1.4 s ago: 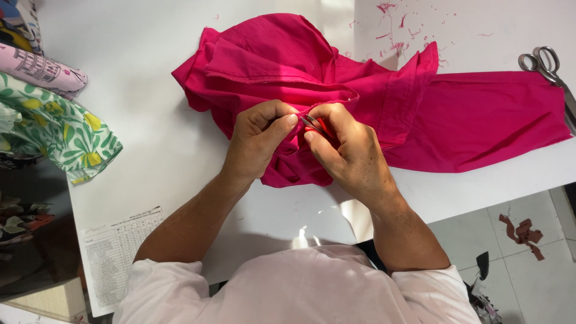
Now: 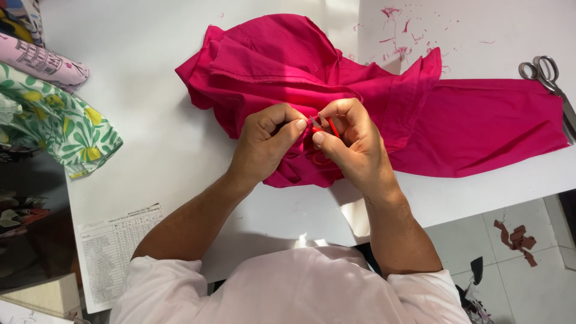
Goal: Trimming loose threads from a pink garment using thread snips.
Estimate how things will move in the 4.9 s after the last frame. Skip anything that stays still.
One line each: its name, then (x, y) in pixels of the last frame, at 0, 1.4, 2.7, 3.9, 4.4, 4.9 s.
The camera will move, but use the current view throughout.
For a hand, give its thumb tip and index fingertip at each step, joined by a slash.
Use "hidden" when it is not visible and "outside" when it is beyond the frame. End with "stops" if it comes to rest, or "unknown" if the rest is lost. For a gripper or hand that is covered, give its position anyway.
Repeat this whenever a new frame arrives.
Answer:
red thread snips: (325, 131) (324, 128) (323, 128) (347, 120) (326, 133) (340, 132)
left hand: (304, 124)/(307, 134) (300, 117)/(304, 118) (300, 115)/(304, 119) (303, 121)/(307, 117) (305, 126)/(313, 121) (301, 122)/(307, 119)
right hand: (315, 134)/(321, 113) (312, 136)/(310, 122) (311, 136)/(309, 122) (346, 114)/(357, 92) (313, 124)/(314, 118) (325, 122)/(329, 124)

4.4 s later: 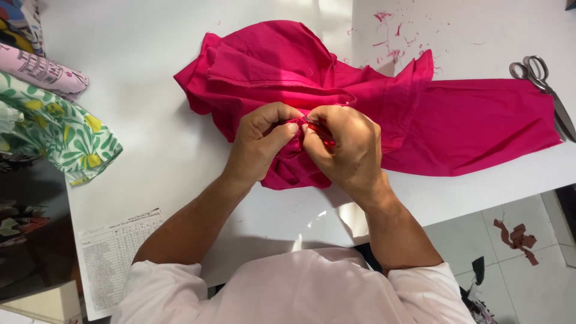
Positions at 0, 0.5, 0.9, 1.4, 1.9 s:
red thread snips: (321, 134) (335, 132) (322, 134) (318, 131) (319, 131)
right hand: (309, 125)/(310, 119) (320, 123)/(324, 125) (311, 137)/(310, 124) (310, 139)/(310, 128) (308, 138)/(310, 122)

